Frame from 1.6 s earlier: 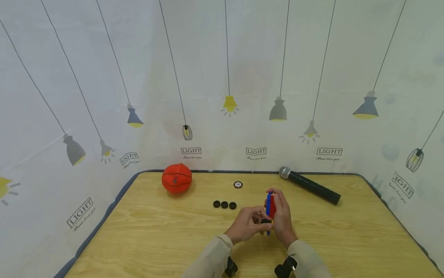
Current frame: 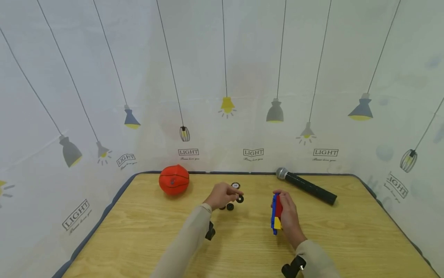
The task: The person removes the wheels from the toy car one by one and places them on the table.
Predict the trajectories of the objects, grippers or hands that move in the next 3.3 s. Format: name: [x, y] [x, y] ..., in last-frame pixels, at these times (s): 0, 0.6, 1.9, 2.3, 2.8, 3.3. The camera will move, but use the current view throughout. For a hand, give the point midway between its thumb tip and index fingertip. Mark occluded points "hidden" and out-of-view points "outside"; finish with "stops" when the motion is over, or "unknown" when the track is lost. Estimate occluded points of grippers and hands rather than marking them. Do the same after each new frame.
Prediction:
red, blue and yellow toy car: [277, 213] [276, 215] [274, 216] [274, 216] [271, 220] [267, 222]
small black toy wheel: [240, 198] [238, 204] [240, 207] [239, 207] [238, 207] hidden
left hand: [241, 194] [239, 198] [242, 204] [241, 204] [245, 191] [259, 202]
right hand: [276, 189] [276, 190] [274, 191] [275, 191] [266, 196] [255, 199]

